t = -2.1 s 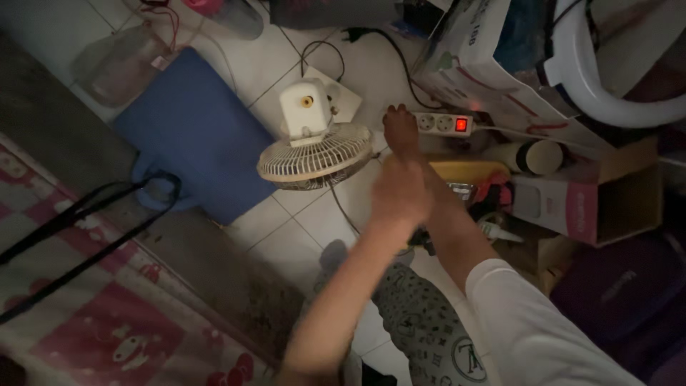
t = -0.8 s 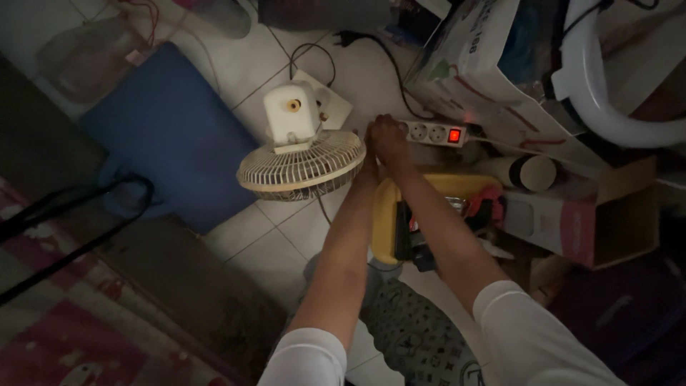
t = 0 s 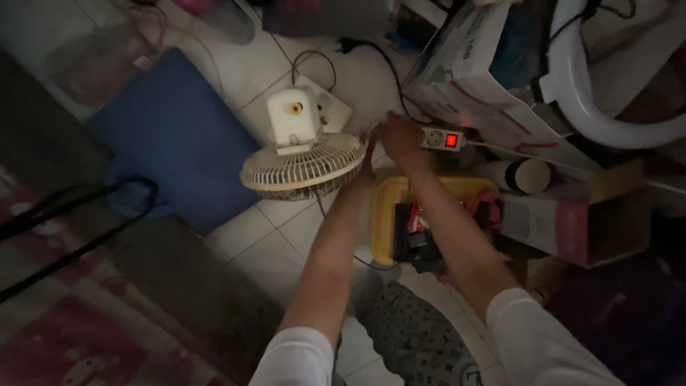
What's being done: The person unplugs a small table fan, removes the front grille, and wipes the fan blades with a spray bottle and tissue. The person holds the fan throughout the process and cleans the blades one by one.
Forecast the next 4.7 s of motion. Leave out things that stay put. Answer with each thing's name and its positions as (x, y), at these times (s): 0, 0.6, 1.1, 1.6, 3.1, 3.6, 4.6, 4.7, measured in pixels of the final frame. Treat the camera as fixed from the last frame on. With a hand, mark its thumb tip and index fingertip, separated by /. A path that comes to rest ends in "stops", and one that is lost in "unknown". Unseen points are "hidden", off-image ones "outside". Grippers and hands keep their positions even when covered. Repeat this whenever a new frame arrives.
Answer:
small white table fan: (302, 149) (302, 149) (366, 129) (361, 130) (364, 155) (412, 165) (552, 304) (548, 314)
left hand: (366, 157)/(367, 127) (312, 101)/(298, 78) (371, 112)/(355, 76) (364, 102)/(354, 78) (348, 169)/(387, 164) (452, 203)/(489, 180) (631, 341)/(635, 341) (626, 350)/(628, 350)
right hand: (379, 132)/(391, 127) (373, 104)/(387, 85) (373, 114)/(386, 84) (369, 112)/(378, 87) (438, 166)/(393, 158) (508, 203)/(491, 181) outside outside

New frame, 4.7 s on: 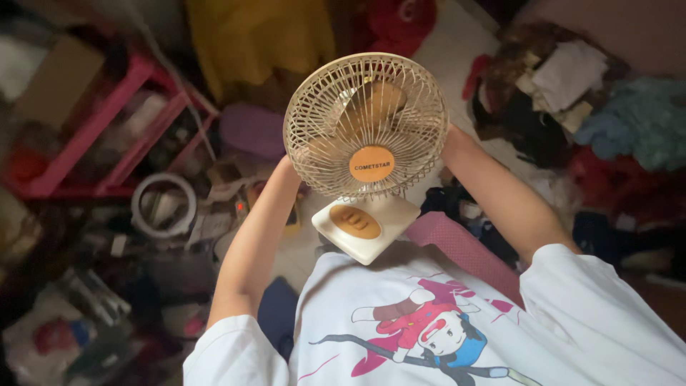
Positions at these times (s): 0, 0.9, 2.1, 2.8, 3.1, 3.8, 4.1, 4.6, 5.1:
small white table fan: (368, 152) (431, 135) (425, 138) (421, 132) (424, 135) (438, 130) (441, 132) (442, 118) (435, 125)
left hand: (339, 135)/(351, 123) (407, 112)/(422, 114) (431, 128)/(443, 113) (431, 76)/(449, 73) (434, 71)/(453, 72) (455, 66)/(476, 77) (457, 64)/(477, 78) unknown
right hand: (393, 92)/(378, 87) (485, 98)/(473, 88) (483, 117)/(473, 106) (475, 112)/(464, 102) (461, 134)/(454, 128) outside (473, 18)/(477, 13) (476, 43)/(474, 39) (477, 28)/(470, 37)

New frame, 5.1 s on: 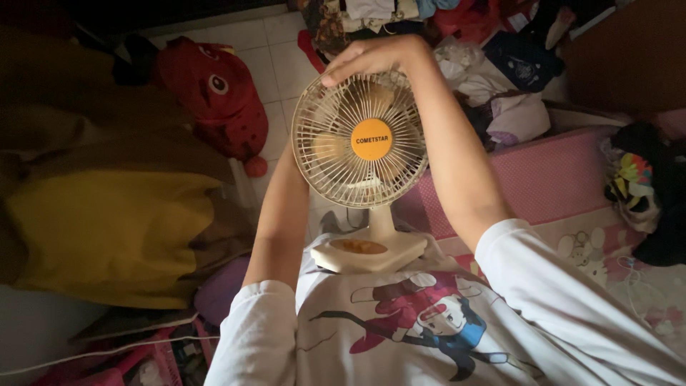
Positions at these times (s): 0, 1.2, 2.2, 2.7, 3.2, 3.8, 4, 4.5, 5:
small white table fan: (366, 158) (371, 161) (380, 167) (379, 166) (380, 168) (381, 171) (383, 171) (387, 177) (386, 172)
left hand: (312, 88)/(342, 79) (304, 94)/(329, 94) (326, 102)/(350, 109) (325, 100)/(352, 114) (326, 107)/(351, 117) (332, 107)/(359, 121) (334, 107)/(360, 120) (334, 112)/(351, 112) (331, 103)/(337, 102)
right hand: (328, 84)/(324, 84) (341, 76)/(337, 79) (342, 100)/(345, 93) (341, 100)/(333, 86) (343, 110)/(343, 103) (349, 115)/(351, 99) (349, 112)/(355, 101) (348, 115)/(356, 109) (359, 99)/(341, 88)

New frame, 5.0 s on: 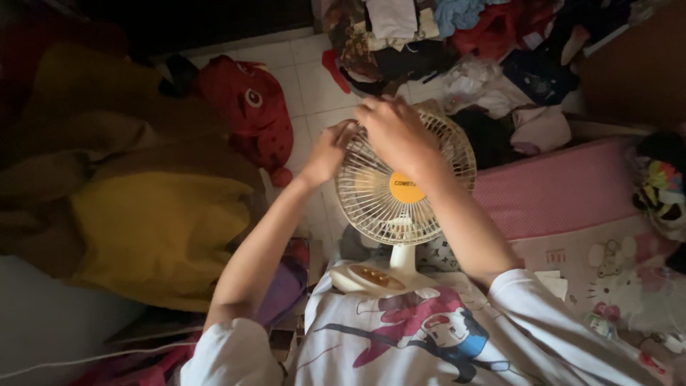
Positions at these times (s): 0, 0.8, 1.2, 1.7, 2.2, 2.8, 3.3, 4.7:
small white table fan: (404, 193) (406, 192) (409, 197) (409, 199) (401, 199) (393, 215) (389, 211) (373, 211)
left hand: (351, 125)/(357, 123) (350, 130)/(368, 128) (355, 129)/(375, 140) (355, 134)/(378, 151) (345, 136)/(367, 144) (378, 126)/(391, 134) (381, 122)/(391, 126) (358, 132)/(368, 132)
right hand: (379, 122)/(361, 112) (382, 129)/(364, 118) (384, 137)/(374, 128) (386, 143)/(377, 135) (385, 125)/(380, 113) (376, 172)/(392, 132) (374, 156)/(392, 134) (432, 212)/(431, 191)

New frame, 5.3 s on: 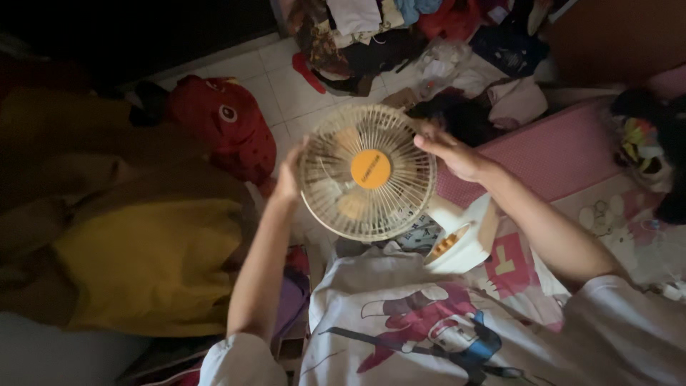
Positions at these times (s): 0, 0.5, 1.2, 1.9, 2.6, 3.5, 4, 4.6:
small white table fan: (382, 182) (388, 210) (375, 222) (373, 219) (367, 221) (373, 173) (396, 168) (385, 175)
left hand: (302, 141)/(319, 137) (310, 187)/(328, 185) (321, 163)/(332, 164) (320, 166)/(329, 176) (307, 178)/(324, 181) (283, 178)/(309, 176) (325, 174)/(343, 163) (339, 157)/(351, 154)
right hand: (417, 142)/(401, 126) (360, 185)/(357, 143) (324, 202)/(330, 170) (330, 191)/(337, 173) (336, 190)/(318, 171) (456, 154)/(462, 102) (431, 96)/(429, 62) (403, 105)/(378, 63)

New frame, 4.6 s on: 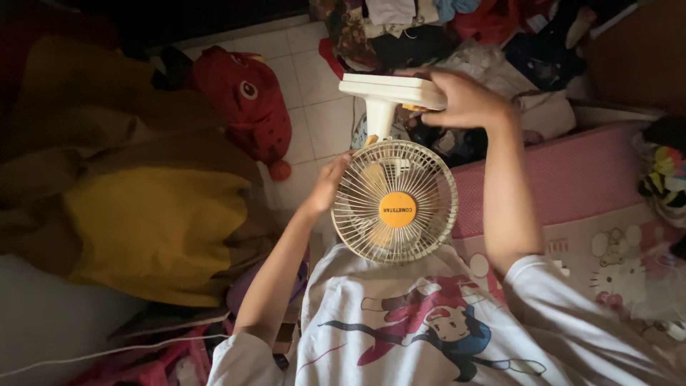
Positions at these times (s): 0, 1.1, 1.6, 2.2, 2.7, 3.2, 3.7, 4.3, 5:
small white table fan: (393, 184) (396, 197) (395, 198) (399, 203) (397, 205) (397, 201) (394, 204) (383, 200) (366, 191)
left hand: (348, 158)/(361, 156) (347, 174)/(356, 157) (340, 176)/(357, 178) (339, 184)/(362, 180) (339, 185)/(357, 181) (332, 193)/(354, 185) (342, 212)/(354, 182) (332, 225)/(340, 183) (327, 218)/(324, 172)
right hand: (423, 116)/(402, 67) (356, 176)/(363, 163) (353, 175)/(357, 160) (361, 184)/(366, 173) (357, 191)/(363, 177) (352, 198)/(362, 177) (351, 198)/(357, 179) (342, 200)/(340, 180) (338, 168)/(347, 154)

